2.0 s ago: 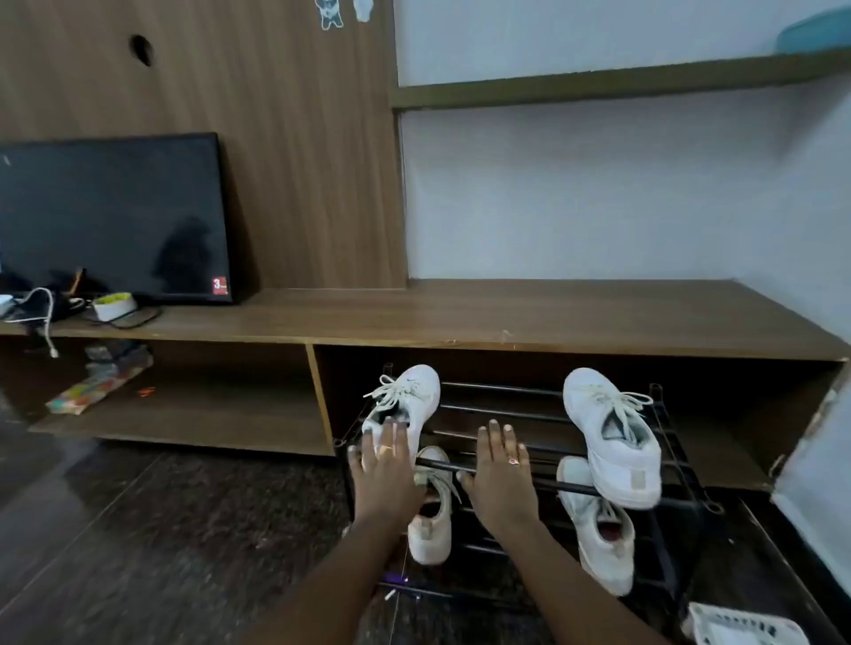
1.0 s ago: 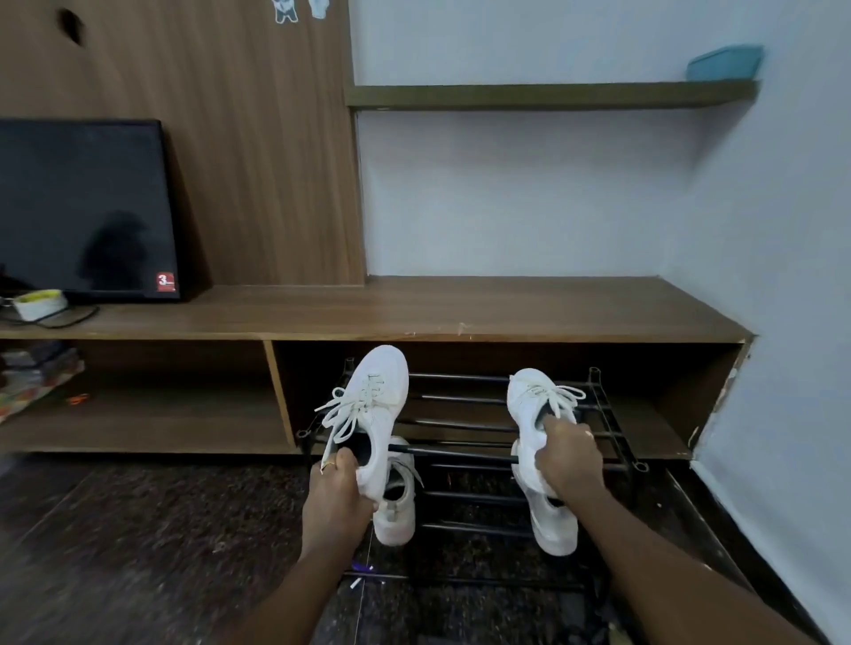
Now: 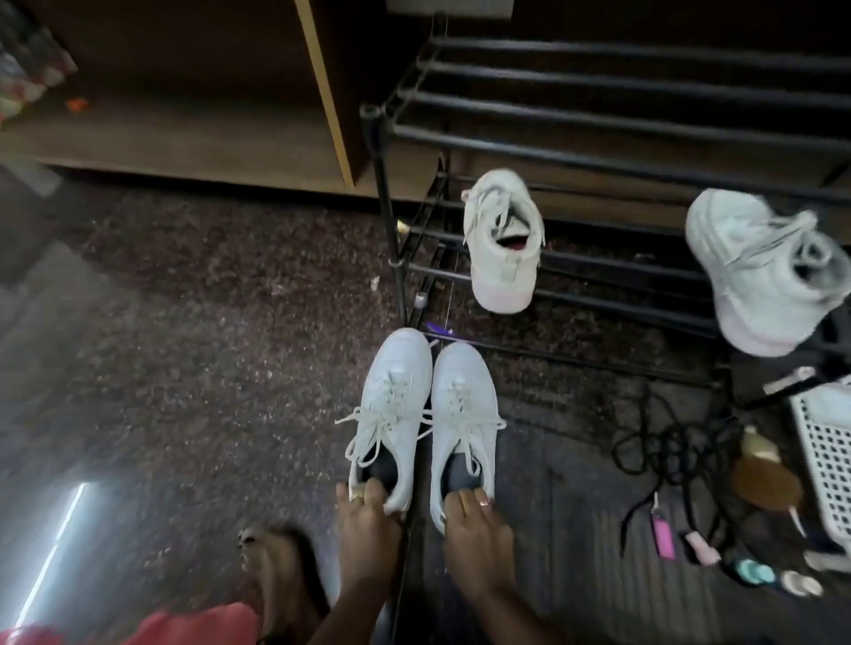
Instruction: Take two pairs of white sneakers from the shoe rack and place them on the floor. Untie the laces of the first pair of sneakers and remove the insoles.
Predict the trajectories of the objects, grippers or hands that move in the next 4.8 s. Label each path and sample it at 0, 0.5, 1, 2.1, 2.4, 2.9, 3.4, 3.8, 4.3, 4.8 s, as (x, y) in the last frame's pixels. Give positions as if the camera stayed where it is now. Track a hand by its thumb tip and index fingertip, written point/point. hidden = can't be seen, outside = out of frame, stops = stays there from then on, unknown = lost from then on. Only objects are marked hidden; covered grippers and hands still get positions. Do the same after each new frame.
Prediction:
white sneaker: (390, 415) (393, 439) (393, 439) (393, 439) (393, 439) (393, 439) (392, 422) (401, 428) (418, 437) (419, 442)
off-white sneaker with pink lining: (503, 239) (503, 239) (514, 220) (575, 502) (551, 458) (541, 457) stops
off-white sneaker with pink lining: (761, 270) (761, 270) (775, 252) (649, 509) (622, 469) (612, 445) (605, 454) stops
black insole: (379, 468) hidden hidden (384, 485) (384, 485) (384, 485) (394, 486) (403, 487) (420, 491) (419, 491)
black insole: (461, 473) (476, 496) stops
left hand: (392, 533)/(383, 515) (448, 508)/(403, 460) (572, 293)/(524, 240) (615, 594)/(578, 575) (572, 534)/(549, 525) (504, 503)/(498, 495) (373, 484)/(363, 469) (379, 504)/(382, 474) (392, 444)/(393, 414) (376, 407)/(389, 402)
right hand: (452, 518)/(448, 524) (459, 507)/(471, 485) (743, 319)/(821, 278) (627, 617)/(605, 625) (602, 554)/(598, 552) (593, 511)/(597, 484) (396, 463)/(398, 452) (433, 460)/(428, 461) (433, 444)/(423, 446) (443, 401)/(439, 406)

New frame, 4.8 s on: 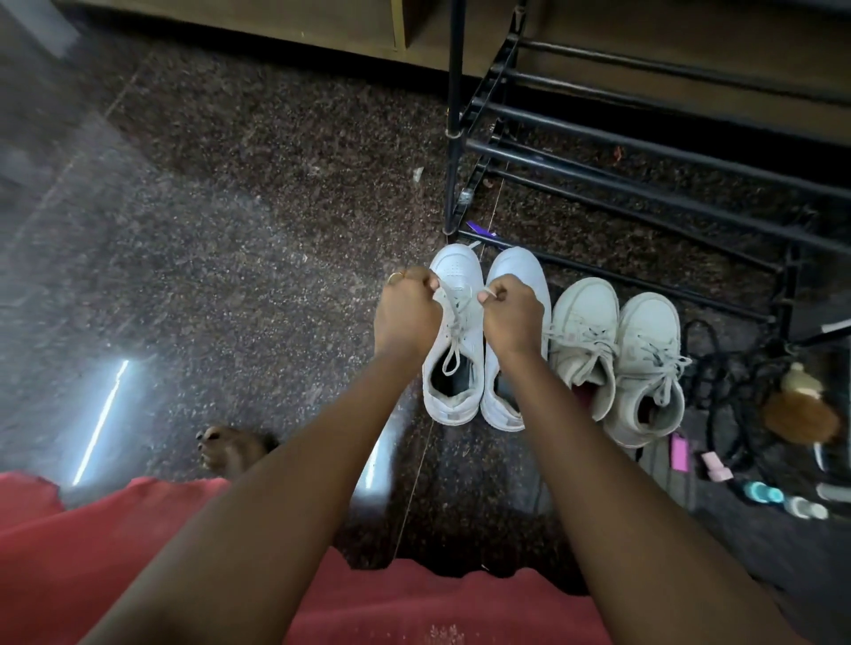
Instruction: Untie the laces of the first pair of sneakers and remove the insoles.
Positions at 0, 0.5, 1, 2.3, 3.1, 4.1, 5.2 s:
white sneaker: (455, 332) (457, 353) (452, 340) (453, 331) (453, 333) (453, 341) (450, 322)
black insole: (452, 375) (455, 403) (451, 379) (452, 373) (452, 373) (452, 381) (450, 364)
left hand: (419, 289)/(431, 287) (450, 72)/(470, 84) (391, 185)/(398, 184) (437, 336)/(450, 334) (429, 337)/(449, 327) (411, 141)/(405, 164) (444, 357)/(426, 347)
right hand: (487, 293)/(483, 296) outside (512, 191)/(496, 196) (478, 343)/(460, 332) (480, 343)/(475, 350) (552, 155)/(558, 156) (483, 336)/(467, 334)

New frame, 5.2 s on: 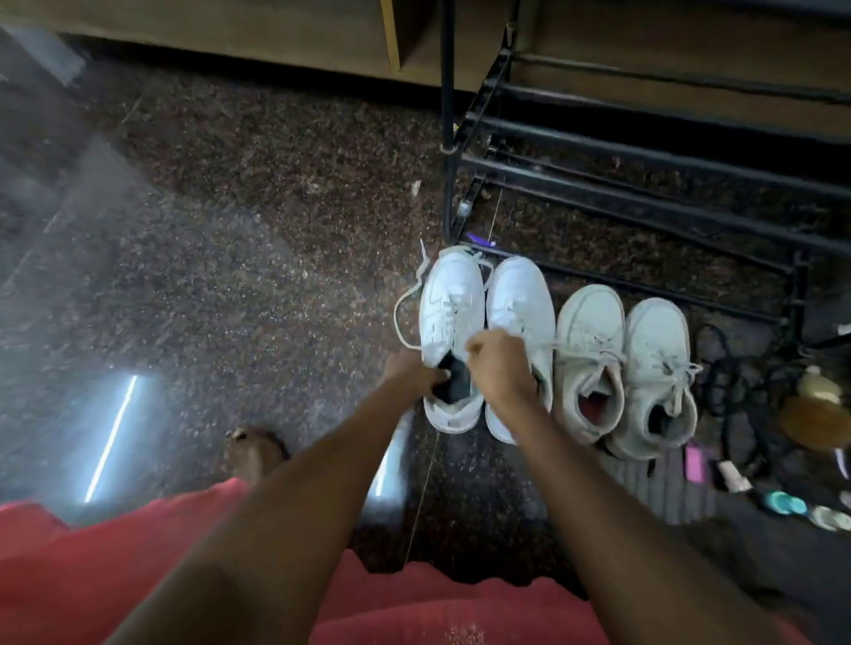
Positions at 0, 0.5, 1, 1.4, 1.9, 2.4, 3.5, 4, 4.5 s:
black insole: (453, 379) (451, 380) (434, 385) hidden hidden hidden (446, 376) (442, 381) (440, 386)
left hand: (447, 372)/(429, 362) (413, 381)/(418, 398) (430, 408)/(435, 407) (428, 410)/(431, 411) (430, 403)/(436, 403) (425, 406)/(427, 408) (421, 405)/(431, 397) unknown
right hand: (485, 351)/(469, 349) (486, 382)/(481, 371) (446, 383)/(451, 380) (451, 375)/(454, 376) (451, 364)/(451, 364) (450, 361)/(447, 364) (439, 391)/(454, 383) unknown

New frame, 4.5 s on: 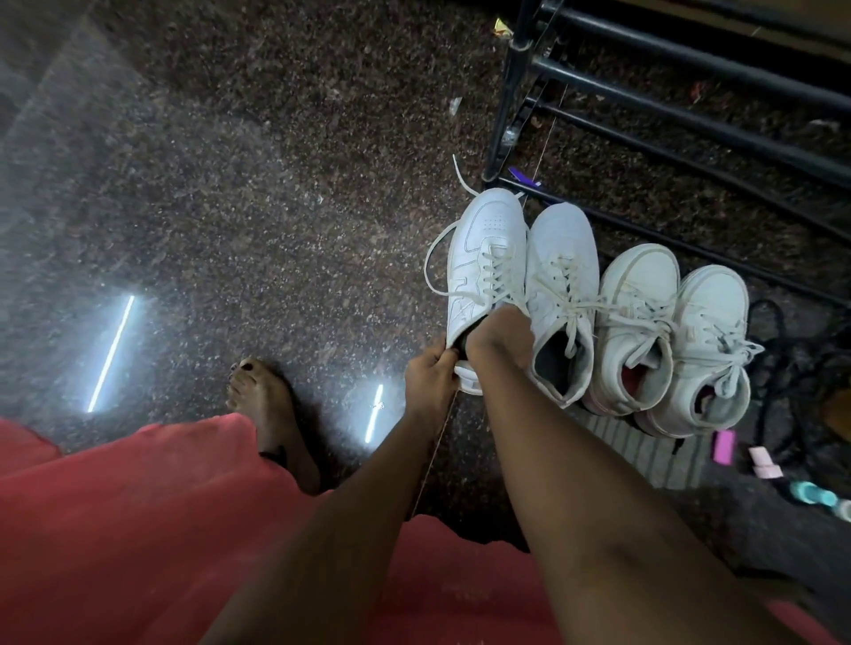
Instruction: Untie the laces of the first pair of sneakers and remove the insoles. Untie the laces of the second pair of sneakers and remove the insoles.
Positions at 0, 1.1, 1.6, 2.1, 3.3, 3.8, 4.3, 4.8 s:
white sneaker: (487, 279) (491, 292) (495, 287) (493, 280) (526, 292) stops
white sneaker: (562, 303) (562, 303) (562, 303) (562, 303) (562, 303) (561, 307) (558, 306) (580, 314)
black insole: (467, 338) (480, 342) (486, 330) (514, 381) (445, 459) (497, 499) stops
black insole: (556, 362) (556, 362) (556, 362) (556, 362) (556, 362) (558, 363) (560, 364) (582, 370)
left hand: (457, 355)/(463, 362) (453, 355)/(471, 359) (465, 363)/(482, 368) (459, 344)/(485, 348) (389, 391)/(385, 370) (546, 307)/(542, 314) (572, 315)/(583, 310) (573, 296)/(577, 302)
right hand: (489, 324)/(490, 323) (505, 312)/(497, 313) (501, 339)/(504, 332) (512, 416)/(517, 383) (482, 531)/(498, 502) (605, 316)/(595, 332) (587, 275)/(592, 295) (849, 86)/(844, 112)

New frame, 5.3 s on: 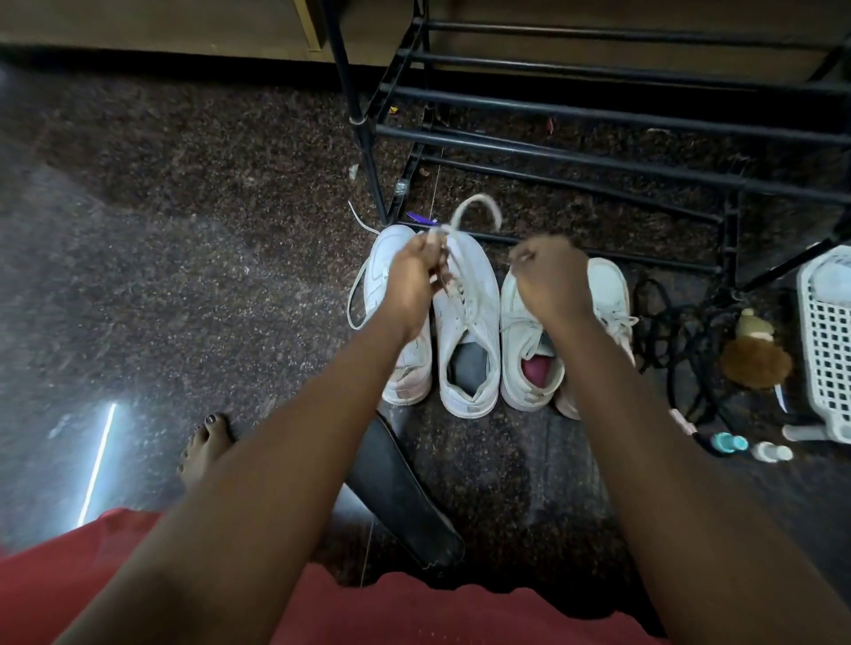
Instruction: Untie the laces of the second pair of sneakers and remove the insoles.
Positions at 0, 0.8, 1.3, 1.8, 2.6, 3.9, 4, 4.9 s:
white sneaker: (467, 323) (463, 323) (466, 322) (465, 333) (464, 312) (467, 310) stops
black insole: (468, 367) (467, 368) (467, 368) (467, 389) (460, 365) (454, 362) (459, 337) (470, 357)
left hand: (434, 237)/(451, 246) (428, 335)/(438, 342) (472, 319)/(475, 330) (392, 71)/(425, 109) (440, 357)/(442, 371) (441, 375)/(446, 367) (441, 379)/(452, 383) (451, 374)/(476, 378)
right hand: (528, 258)/(513, 254) (489, 327)/(471, 327) (488, 286)/(483, 283) outside (463, 369)/(459, 375) (457, 352)/(470, 350) (458, 332)/(472, 332) (468, 391)/(479, 387)

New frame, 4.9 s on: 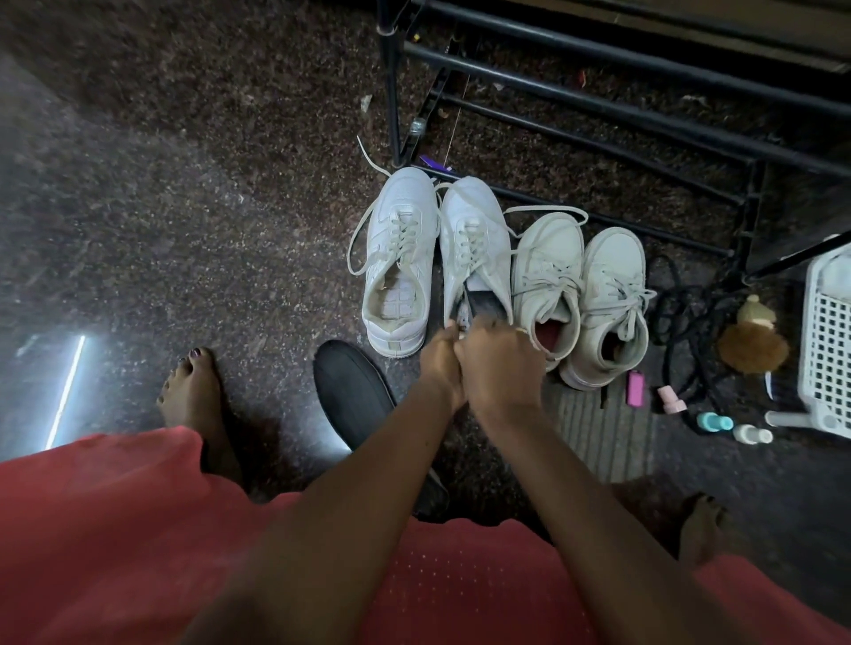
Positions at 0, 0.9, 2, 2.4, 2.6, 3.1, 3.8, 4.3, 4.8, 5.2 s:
off-white sneaker with pink lining: (548, 287) (548, 287) (548, 287) (548, 287) (554, 296) (568, 294) (588, 296) (561, 294) (551, 300) (556, 308)
black insole: (481, 311) (515, 424) (448, 431) (474, 454) stops
left hand: (454, 330)/(479, 337) (454, 381)/(460, 350) (401, 425)/(398, 382) (524, 293)/(527, 281) (539, 285)/(552, 273) (576, 220)/(570, 221) (560, 287)/(555, 267) (546, 282)/(547, 281) (567, 260)/(573, 295) (548, 234)/(547, 269)
right hand: (474, 347)/(486, 343) (580, 551)/(569, 535) (481, 528)/(479, 499) (586, 326)/(584, 330) (563, 276)/(563, 286) (607, 233)/(585, 240) outside (634, 254)/(625, 248) (569, 301)/(558, 290) (574, 306)/(566, 313)

